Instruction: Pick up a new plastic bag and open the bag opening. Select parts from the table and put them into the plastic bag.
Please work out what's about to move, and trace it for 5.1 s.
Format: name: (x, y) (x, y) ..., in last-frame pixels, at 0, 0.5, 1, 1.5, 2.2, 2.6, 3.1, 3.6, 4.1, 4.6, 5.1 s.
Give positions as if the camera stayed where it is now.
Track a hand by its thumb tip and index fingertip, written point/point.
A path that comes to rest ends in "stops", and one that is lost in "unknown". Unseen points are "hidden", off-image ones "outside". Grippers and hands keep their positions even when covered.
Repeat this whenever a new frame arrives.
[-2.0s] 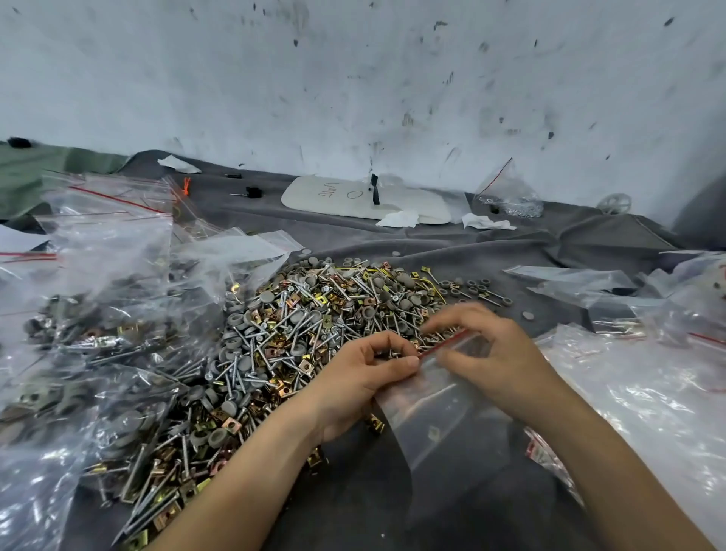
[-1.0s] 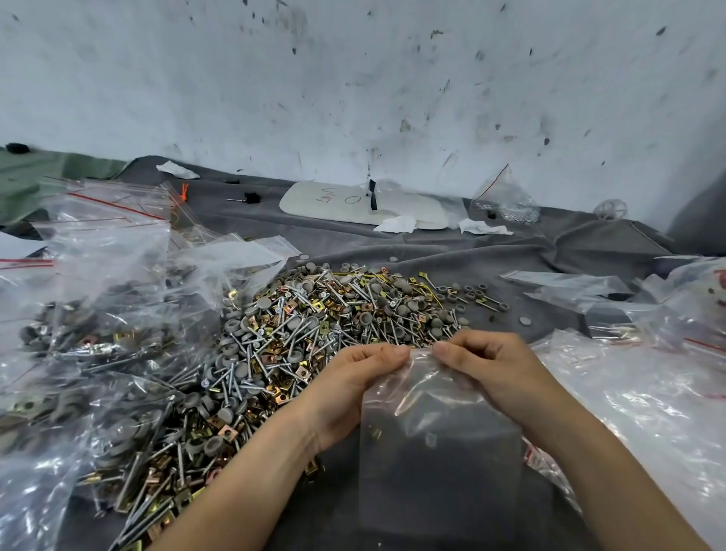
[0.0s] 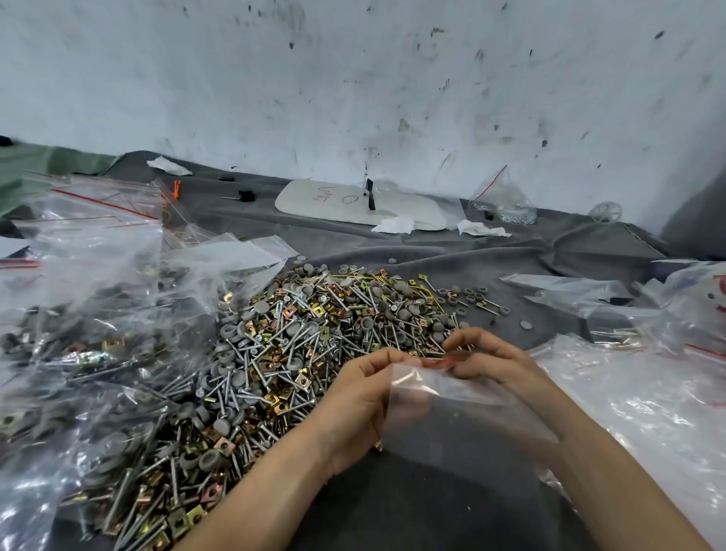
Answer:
clear zip bag with red seal: (467, 445) (458, 436) (455, 433) (453, 400) (433, 415) (437, 405) (454, 424) (426, 406) (441, 411) (438, 399) (407, 396)
silver screw: hidden hidden hidden hidden (465, 308) (415, 430) hidden hidden hidden hidden hidden
silver screw: hidden hidden hidden hidden (487, 379) (479, 343) (470, 302) hidden hidden hidden hidden
left hand: (437, 395)/(427, 382) (432, 358)/(427, 392) (411, 361)/(414, 372) (371, 339)/(390, 343) (391, 369)/(404, 390) (385, 349)/(400, 361) (411, 366)/(423, 371) (387, 348)/(402, 353) (403, 355)/(414, 363) (394, 347)/(406, 357) (366, 337)/(384, 337)
right hand: (448, 381)/(442, 351) (459, 332)/(445, 340) unknown

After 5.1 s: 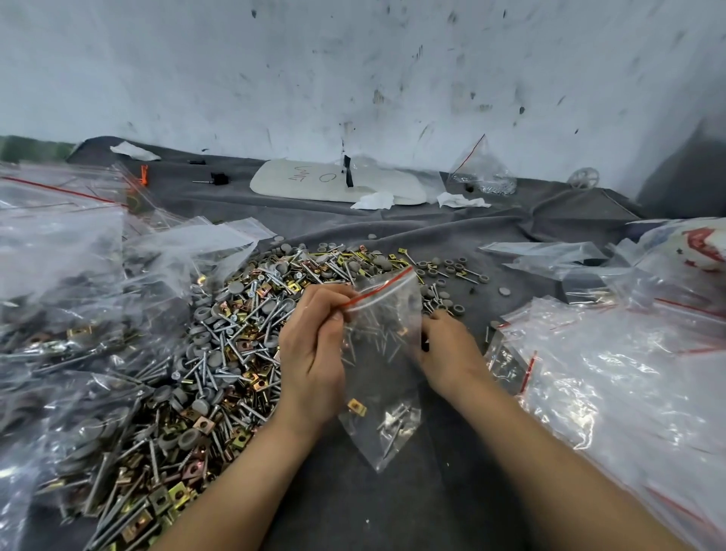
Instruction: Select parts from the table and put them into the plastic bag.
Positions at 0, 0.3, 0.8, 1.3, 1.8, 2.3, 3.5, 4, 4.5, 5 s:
clear zip bag with red seal: (381, 366) (397, 370) (388, 364) (403, 375) (373, 361) (381, 365) (373, 366) (385, 370) (391, 367) (378, 362)
left hand: (337, 310)/(356, 310) (353, 314)/(372, 316) (349, 309)/(365, 312) (364, 322)/(381, 329) (318, 304)/(342, 299) (336, 308)/(358, 311) (331, 306)/(353, 306) (360, 317)/(377, 322) (355, 315)/(373, 319) (332, 304)/(350, 303)
right hand: (396, 336)/(407, 340) (452, 286)/(445, 283) (433, 332)/(431, 326) (414, 283)/(392, 280) (397, 354)/(387, 352) (446, 261)/(447, 244) (394, 337)/(400, 352) (447, 280)/(443, 249) (449, 274)/(435, 243) (425, 338)/(422, 328)

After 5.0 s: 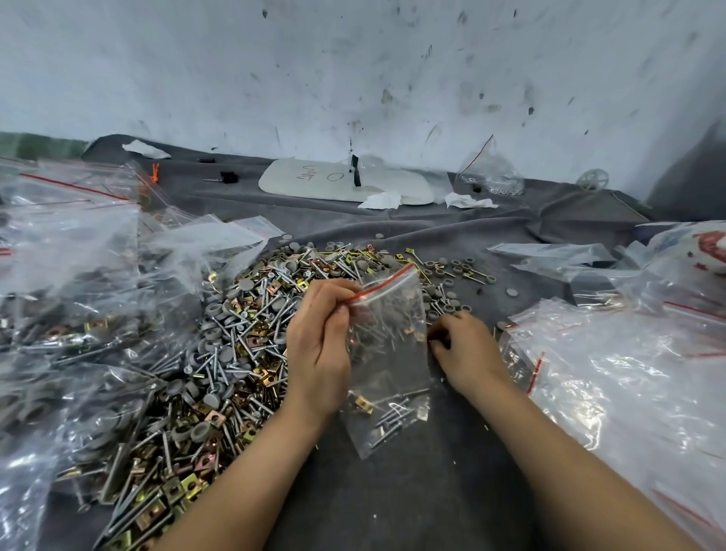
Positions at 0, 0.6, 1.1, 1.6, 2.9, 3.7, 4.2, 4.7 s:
clear zip bag with red seal: (387, 360) (392, 363) (407, 368) (396, 360) (401, 354) (377, 360) (390, 376) (394, 377)
brass square clip nut: (363, 403) (363, 403) (363, 403) (363, 403) (363, 403) (387, 352) (404, 317) (401, 312)
left hand: (342, 303)/(360, 302) (360, 311)/(370, 308) (390, 333)/(397, 333) (360, 318)/(370, 316) (354, 300)/(373, 293) (317, 285)/(335, 275) (398, 322)/(392, 300) (387, 316)/(385, 306)
right hand: (432, 338)/(429, 328) (447, 336)/(441, 328) (423, 287)/(421, 276) (434, 332)/(428, 321) (455, 265)/(444, 260) (355, 390)/(346, 373) (409, 302)/(411, 307) (411, 313)/(406, 307)

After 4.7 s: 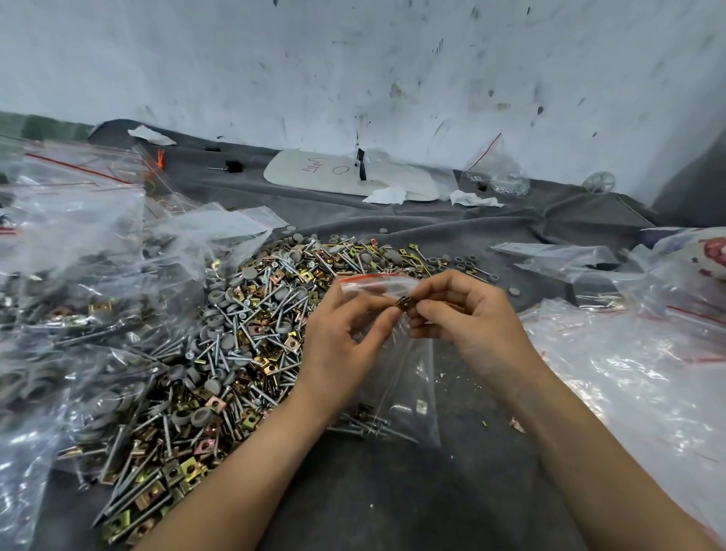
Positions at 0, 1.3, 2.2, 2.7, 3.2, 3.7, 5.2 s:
clear zip bag with red seal: (395, 369) (401, 384) (391, 397) (389, 416) (386, 429) (385, 433) (369, 453)
brass square clip nut: (406, 303) (411, 317) (397, 316) (390, 317) (390, 328) (390, 332) (387, 354)
left hand: (390, 308)/(389, 299) (403, 329)/(407, 322) (393, 310)/(413, 312) (386, 313)/(405, 324) (386, 329)/(396, 339) (391, 332)/(399, 342) (385, 360)/(390, 357)
right hand: (414, 306)/(410, 299) (416, 317)/(414, 315) (403, 323)/(403, 311) (397, 322)/(392, 315) (385, 343)/(390, 327) (381, 343)/(390, 328) (374, 353)/(378, 339)

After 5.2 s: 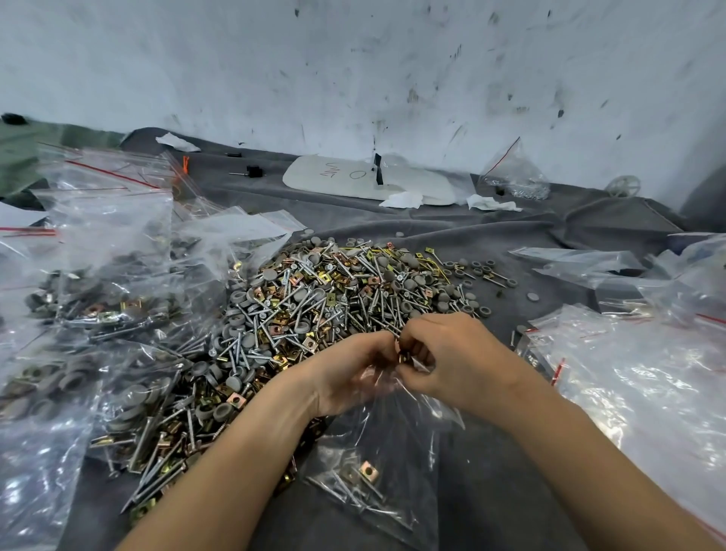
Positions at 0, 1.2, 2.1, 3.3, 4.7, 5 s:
clear zip bag with red seal: (383, 454) (390, 436) (400, 421) (400, 444) (391, 441) (378, 443)
brass square clip nut: (403, 356) (401, 331) (413, 319) (428, 340) (414, 331) (408, 333)
left hand: (401, 363)/(406, 360) (406, 329)/(416, 338) (415, 333)/(410, 320) (421, 345)/(422, 337) (420, 341)/(429, 345) (415, 352)/(413, 360)
right hand: (389, 355)/(394, 342) (405, 336)/(396, 325) (414, 330)/(417, 316) (429, 357)/(422, 359) (407, 343)/(404, 317) (400, 348)/(401, 323)

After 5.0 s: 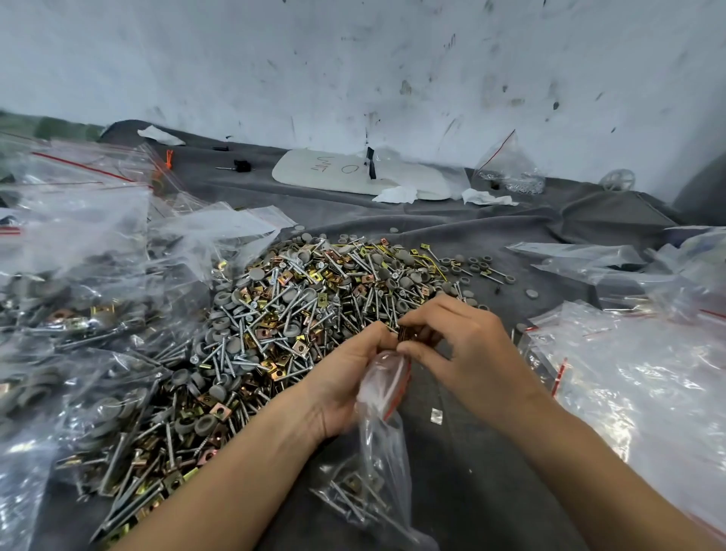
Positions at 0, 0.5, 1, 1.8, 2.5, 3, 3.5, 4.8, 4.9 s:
clear zip bag with red seal: (374, 454) (372, 452) (383, 449) (394, 405) (388, 423) (392, 437) (419, 415) hidden hidden
brass square clip nut: (405, 334) (404, 334) (412, 327) hidden hidden hidden hidden (497, 372) (497, 372)
left hand: (413, 354)/(410, 364) (403, 353)/(413, 350) (419, 334)/(417, 342) (382, 302)/(387, 300) (390, 309)/(394, 293) (408, 344)/(407, 359) (429, 335)/(432, 336) unknown
right hand: (396, 350)/(398, 323) (400, 349)/(396, 323) (411, 341)/(401, 319) (456, 330)/(453, 307) (411, 332)/(414, 321) (428, 329)/(419, 323) (438, 316)/(428, 308) (265, 358)/(253, 351) (267, 353)/(261, 354)

